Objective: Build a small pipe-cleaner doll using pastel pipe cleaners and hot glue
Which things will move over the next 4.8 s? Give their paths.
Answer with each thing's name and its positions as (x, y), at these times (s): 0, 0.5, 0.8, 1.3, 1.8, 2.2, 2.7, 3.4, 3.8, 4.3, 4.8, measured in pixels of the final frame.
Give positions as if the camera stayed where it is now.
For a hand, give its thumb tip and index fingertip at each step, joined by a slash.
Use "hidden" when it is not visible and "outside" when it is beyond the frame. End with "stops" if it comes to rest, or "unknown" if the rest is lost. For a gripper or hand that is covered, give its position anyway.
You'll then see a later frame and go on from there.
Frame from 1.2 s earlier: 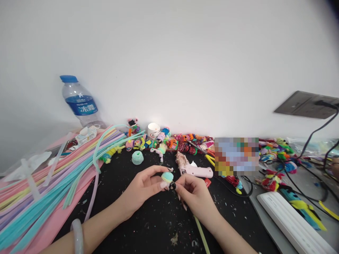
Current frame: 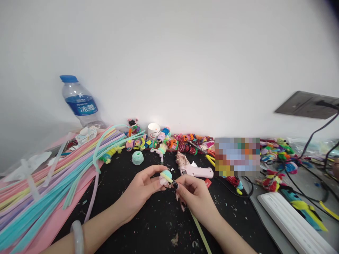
pale yellow pipe cleaner: (195, 219) (198, 225) (196, 222) (195, 220) (196, 219) (197, 221) (201, 231) (202, 239) (204, 247) (183, 221) (184, 221)
left hand: (166, 179)/(168, 170) (166, 181)/(167, 171) (165, 180)/(167, 171) (166, 180)/(170, 171) (167, 181)/(170, 174) (167, 182)/(169, 173) (168, 183)/(169, 176) (166, 181)/(167, 174) (167, 184)/(170, 179) stops
right hand: (174, 183)/(174, 191) (173, 186)/(172, 195) (172, 186)/(173, 195) (173, 184)/(173, 189) (173, 185)/(173, 188) (172, 186)/(172, 189) (175, 187)/(171, 192) (176, 185)/(170, 185) (176, 187)/(174, 197) (174, 182)/(176, 188) (175, 183)/(176, 191)

